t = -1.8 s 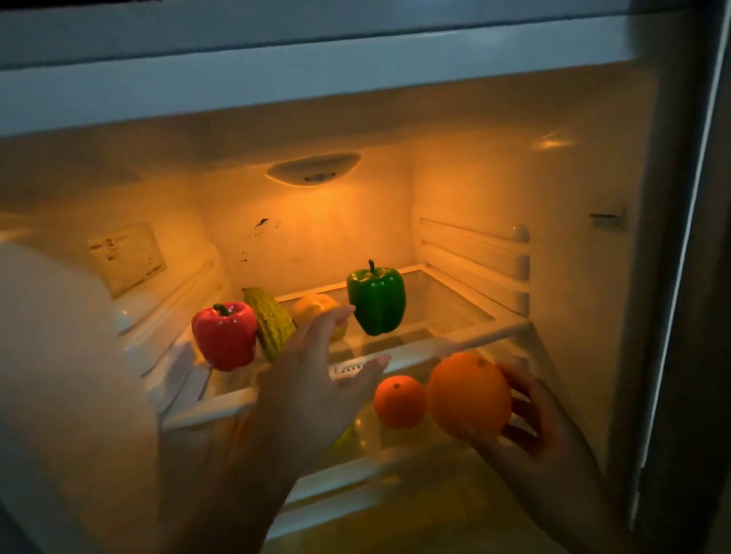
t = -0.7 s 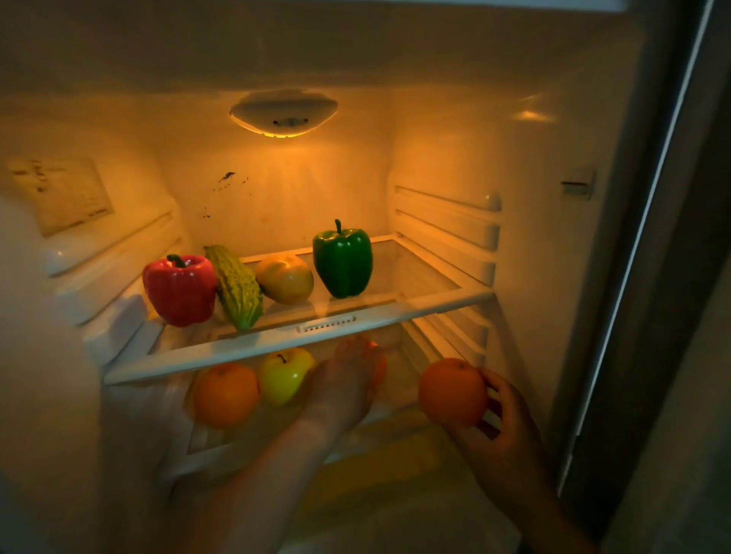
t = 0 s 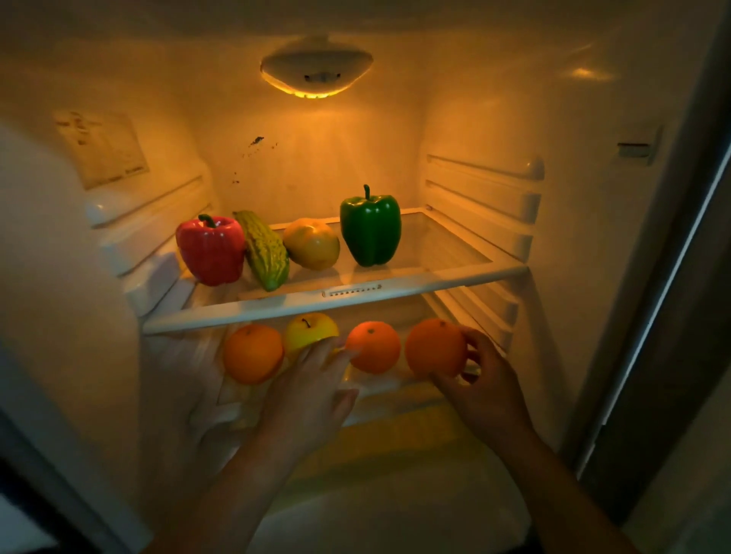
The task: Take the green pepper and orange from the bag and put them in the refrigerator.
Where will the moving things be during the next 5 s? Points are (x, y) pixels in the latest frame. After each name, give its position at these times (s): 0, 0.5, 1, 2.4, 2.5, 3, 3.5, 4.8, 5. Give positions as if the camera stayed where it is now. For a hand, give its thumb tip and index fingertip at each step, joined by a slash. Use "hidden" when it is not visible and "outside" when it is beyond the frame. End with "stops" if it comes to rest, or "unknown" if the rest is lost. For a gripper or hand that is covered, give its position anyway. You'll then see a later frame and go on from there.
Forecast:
large dark orange: (436, 348) (424, 337) (424, 327) stops
left hand: (360, 391)/(360, 344) (378, 365)/(388, 320) (371, 361)/(387, 328) (269, 364)/(233, 323) (269, 364)/(235, 325) (273, 366)/(239, 324) (274, 414)/(251, 367) unknown
right hand: (425, 370)/(451, 325) (418, 358)/(441, 311) (416, 352)/(445, 305) (321, 387)/(325, 339) (316, 383)/(319, 333) (316, 375)/(317, 330) (347, 424)/(356, 382) unknown

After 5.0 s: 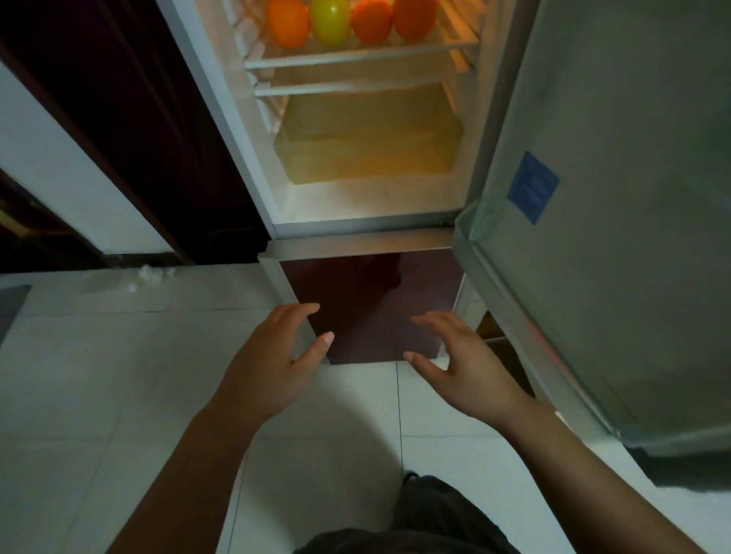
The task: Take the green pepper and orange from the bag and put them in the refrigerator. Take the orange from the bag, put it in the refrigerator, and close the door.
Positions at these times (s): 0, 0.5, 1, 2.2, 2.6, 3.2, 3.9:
left hand: (329, 330)/(320, 297) outside/(342, 520) outside outside outside (636, 298)/(614, 292) (602, 312)/(585, 301)
right hand: (405, 352)/(409, 312) outside outside outside outside (654, 295)/(630, 282) (605, 305)/(594, 289)

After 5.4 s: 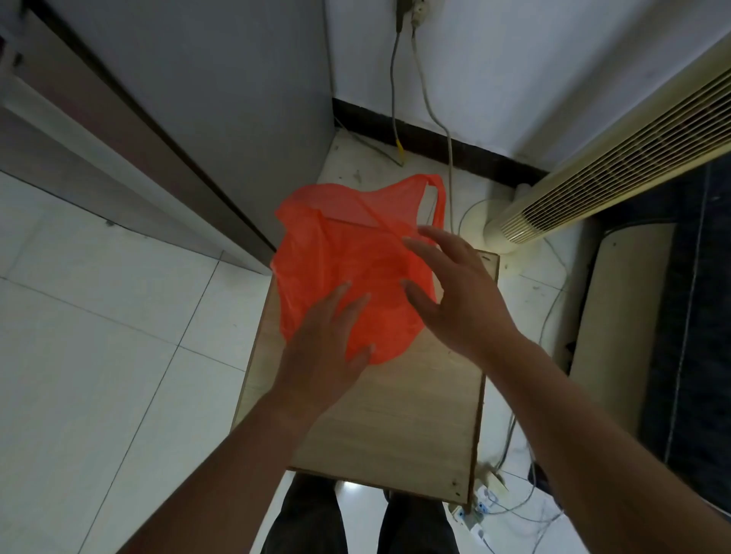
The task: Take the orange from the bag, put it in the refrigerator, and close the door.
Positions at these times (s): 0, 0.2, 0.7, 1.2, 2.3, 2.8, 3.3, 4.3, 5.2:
bright orange: hidden hidden hidden (375, 345) (337, 344) (345, 357) (345, 366) (422, 519) outside
red plastic bag: (356, 268) (359, 273) (385, 283) (414, 330) (384, 342) (408, 358) (399, 368) (213, 496) (212, 352)
left hand: (378, 341)/(366, 286) (390, 351)/(381, 287) (363, 364)/(379, 313) (398, 352)/(371, 306) (314, 358)/(333, 328) (345, 368)/(334, 317) (332, 364)/(326, 320) (247, 444)/(261, 385) unknown
right hand: (403, 278)/(407, 232) (415, 300)/(416, 270) (461, 298)/(463, 261) (433, 361)/(423, 343) (378, 322)/(375, 308) (356, 373)/(356, 338) (347, 394)/(358, 333) outside/(466, 449) outside

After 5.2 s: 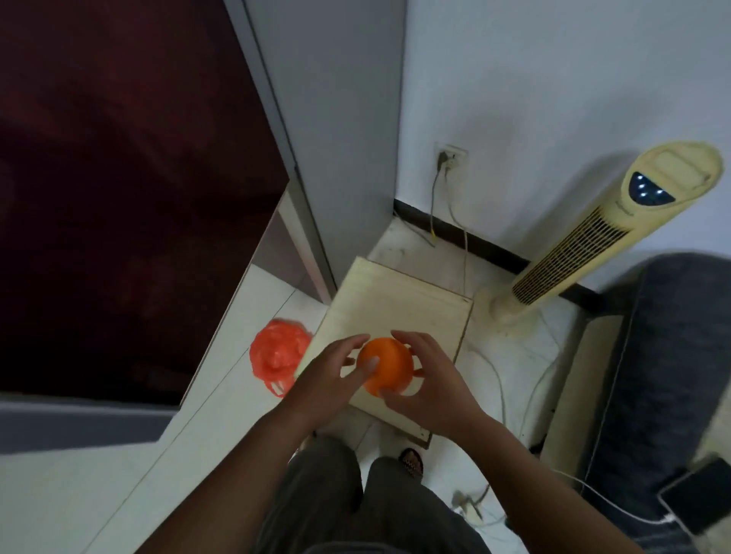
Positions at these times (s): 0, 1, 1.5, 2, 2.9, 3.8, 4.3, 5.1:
bright orange: (385, 367) outside outside outside outside outside outside outside
left hand: (377, 357)/(373, 331) outside outside outside outside outside outside outside
right hand: (374, 396)/(392, 330) outside outside outside outside outside outside outside

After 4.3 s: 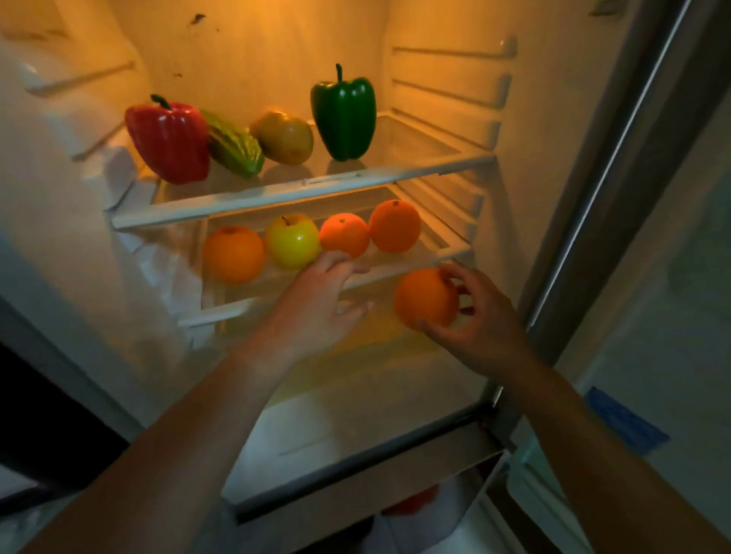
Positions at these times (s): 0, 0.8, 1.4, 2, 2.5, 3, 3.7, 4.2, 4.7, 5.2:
large dark orange: (395, 225) (395, 225) (400, 223) (376, 228) (369, 226) stops
bright orange: (426, 300) (434, 273) (443, 274) (424, 233) (419, 229) (416, 224) (417, 221) (419, 224) (317, 258) (282, 253)
small tangerine: (344, 235) (362, 226) (358, 195) (358, 195) (339, 207) (325, 215) (323, 232) (321, 226) (307, 231) (307, 231)
left hand: (371, 303)/(368, 267) (377, 254)/(371, 208) (407, 243)/(395, 193) (374, 253)/(367, 204) (363, 259)/(358, 206) (354, 261)/(347, 225) (338, 272)/(326, 241) (344, 264)/(334, 236) (292, 274)/(278, 246) (260, 282)/(245, 253)
right hand: (416, 322)/(437, 267) (420, 294)/(441, 244) (429, 295)/(446, 249) (408, 247)/(429, 206) (404, 243)/(429, 209) (408, 244)/(425, 206) (406, 243)/(429, 202) (408, 249)/(435, 202) (317, 285)/(327, 233) (285, 280)/(292, 229)

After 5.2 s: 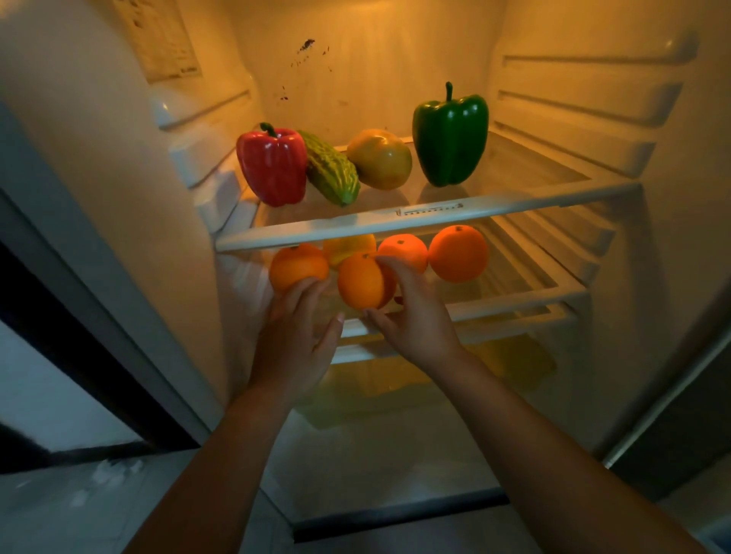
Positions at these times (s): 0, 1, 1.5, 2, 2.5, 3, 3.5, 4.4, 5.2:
large dark orange: (458, 252) (440, 257) (437, 257) (436, 256) (436, 256) (436, 256) (436, 256) (436, 256) hidden
bright orange: (365, 281) (354, 279) (353, 278) (351, 279) (351, 279) (351, 279) (351, 279) (351, 279) hidden
left hand: (341, 312)/(328, 279) (361, 305)/(344, 253) (362, 311)/(343, 256) (378, 383)/(359, 332) outside/(323, 534) unknown
right hand: (366, 310)/(378, 257) (436, 285)/(456, 239) (438, 292)/(461, 241) (459, 398)/(474, 340) outside unknown

